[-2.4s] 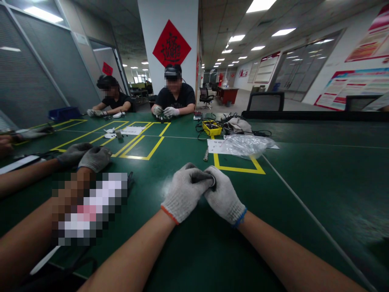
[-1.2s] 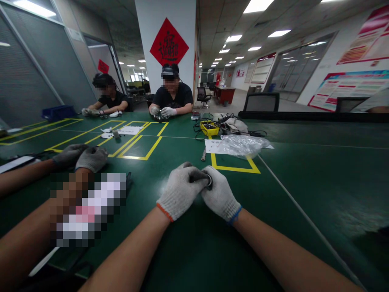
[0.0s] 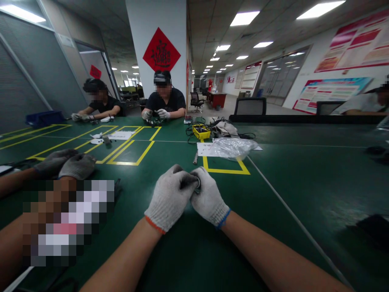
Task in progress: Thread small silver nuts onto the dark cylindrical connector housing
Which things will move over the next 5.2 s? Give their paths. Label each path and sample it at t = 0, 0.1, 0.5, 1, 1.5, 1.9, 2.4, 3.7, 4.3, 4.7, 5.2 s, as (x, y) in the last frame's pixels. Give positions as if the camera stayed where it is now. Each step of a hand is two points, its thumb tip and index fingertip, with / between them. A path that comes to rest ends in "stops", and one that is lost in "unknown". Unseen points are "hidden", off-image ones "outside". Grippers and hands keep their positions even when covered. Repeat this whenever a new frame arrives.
dark cylindrical connector housing: (196, 182) (196, 180) (197, 182) (198, 184) (199, 182) (197, 183) (200, 181) (203, 180) (202, 185) (201, 184) (205, 176)
left hand: (193, 181)/(194, 184) (192, 180)/(193, 183) (192, 181)/(193, 183) (196, 183)/(199, 184) (195, 182)/(200, 183) (194, 183)/(198, 183) (181, 173)/(183, 174) (183, 175)/(185, 175) (198, 183)/(201, 183) (198, 183)/(200, 183) (192, 176)/(196, 165)
right hand: (190, 186)/(189, 182) (190, 185)/(189, 181) (191, 185)/(190, 180) (193, 185)/(191, 181) (193, 184)/(192, 180) (193, 187)/(191, 181) (193, 182)/(194, 181) (195, 182)/(193, 179) (194, 185)/(193, 185) (193, 185)/(192, 185) (199, 178)/(201, 178)

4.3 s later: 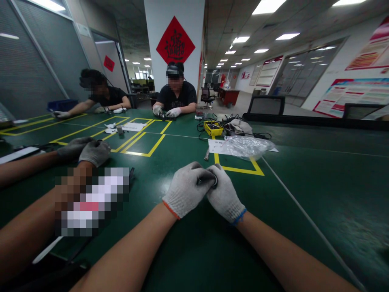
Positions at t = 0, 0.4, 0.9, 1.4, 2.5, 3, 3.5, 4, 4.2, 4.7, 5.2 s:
dark cylindrical connector housing: (214, 181) (212, 179) (217, 172) (221, 170) (222, 175) (222, 175) (219, 176) (219, 178) (218, 179) (216, 179) (226, 172)
left hand: (210, 179)/(213, 179) (209, 179)/(212, 179) (204, 171)/(208, 161) (197, 176)/(198, 176) (193, 175)/(193, 176) (192, 175)/(193, 175) (192, 175)/(191, 177) (215, 178)/(217, 177) (213, 178)/(214, 178) (212, 178)/(212, 180) (224, 189)/(227, 172)
right hand: (204, 180)/(204, 180) (203, 180)/(203, 180) (210, 174)/(212, 174) (213, 172)/(215, 171) (212, 175)/(214, 175) (211, 175)/(213, 176) (210, 176)/(212, 176) (208, 178)/(211, 179) (207, 179)/(210, 181) (205, 178)/(209, 181) (216, 172)/(216, 171)

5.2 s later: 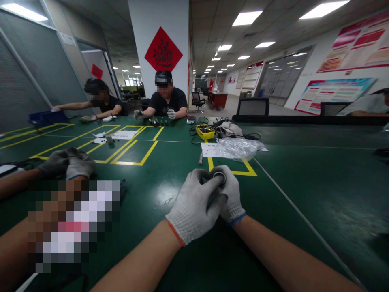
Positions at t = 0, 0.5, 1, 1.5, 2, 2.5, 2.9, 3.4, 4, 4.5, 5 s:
dark cylindrical connector housing: (219, 178) (210, 183) (181, 171) (177, 172) (171, 176) (172, 167) (173, 155) (168, 133) hidden hidden hidden
left hand: (219, 196)/(221, 178) (213, 190)/(210, 178) (181, 174)/(180, 165) (175, 178)/(175, 166) (170, 187)/(168, 182) (183, 186)/(175, 173) (186, 166)/(175, 157) (172, 155)/(164, 152) (181, 177)/(175, 168) (191, 184)/(192, 183) (175, 173)/(171, 168)
right hand: (210, 179)/(210, 177) (205, 179)/(209, 160) (202, 181)/(213, 158) (205, 176)/(212, 160) (205, 177)/(212, 160) (204, 176)/(211, 161) (206, 176)/(211, 162) (207, 175)/(210, 165) (205, 174)/(206, 168) (204, 175)/(204, 172) (204, 175)/(202, 173)

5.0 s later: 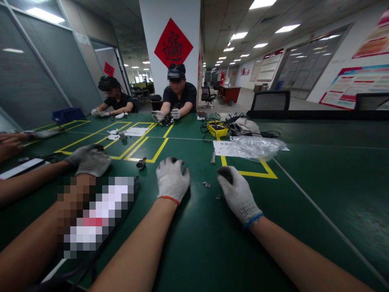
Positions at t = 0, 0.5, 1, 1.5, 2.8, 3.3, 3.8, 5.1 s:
dark cylindrical connector housing: (142, 164) (164, 164) (190, 165) (212, 176) (225, 182) (222, 183) (218, 183) (227, 181)
left hand: (186, 171)/(183, 166) (152, 163)/(150, 161) (188, 164)/(190, 160) (208, 174)/(214, 168) (203, 184)/(205, 180) (204, 184)/(205, 182) (205, 185)/(206, 183) (202, 173)/(204, 172)
right hand: (217, 175)/(216, 172) (218, 174)/(217, 173) (218, 175)/(217, 165) (212, 181)/(212, 161) (211, 180)/(212, 178) (210, 182)/(208, 172) (209, 182)/(205, 173) (216, 181)/(220, 178)

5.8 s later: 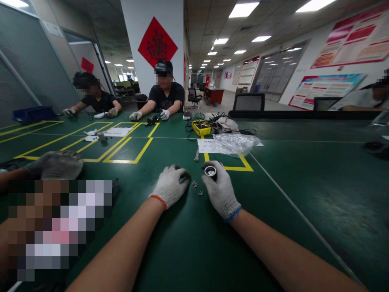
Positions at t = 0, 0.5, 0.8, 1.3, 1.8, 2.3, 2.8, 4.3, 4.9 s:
dark cylindrical connector housing: (211, 172) (207, 175) (207, 176) (206, 181) (205, 182) (206, 179) (201, 179) (202, 178) (209, 176)
left hand: (188, 179)/(188, 178) (196, 171)/(198, 167) (200, 175)/(203, 173) (203, 179)/(206, 181) (205, 180)/(208, 181) (205, 180)/(207, 179) (203, 177)/(205, 178) (203, 179)/(206, 182) (189, 184)/(194, 180)
right hand: (203, 176)/(202, 170) (201, 180)/(201, 176) (199, 181)/(199, 177) (197, 182)/(198, 181) (198, 183)/(197, 180) (198, 182)/(198, 178) (197, 181)/(196, 176) (199, 180)/(197, 177) (201, 176)/(203, 175)

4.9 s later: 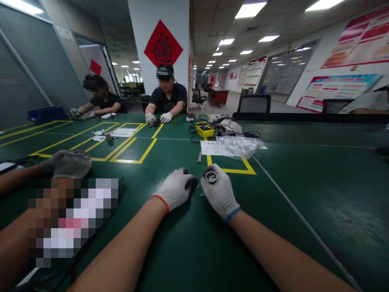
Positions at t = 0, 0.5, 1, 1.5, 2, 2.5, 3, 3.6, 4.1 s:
left hand: (191, 184)/(197, 181) (185, 178)/(192, 175) (193, 183)/(194, 182) (193, 182)/(193, 181) (205, 178)/(207, 176) (203, 179)/(206, 180) (204, 178)/(205, 181) (205, 176)/(204, 178) (196, 184)/(200, 179)
right hand: (203, 177)/(205, 176) (204, 176)/(206, 166) (199, 171)/(199, 163) (203, 174)/(202, 171) (201, 180)/(201, 178) (200, 182)/(199, 180) (199, 181)/(198, 178) (201, 180)/(200, 176) (207, 173)/(211, 168)

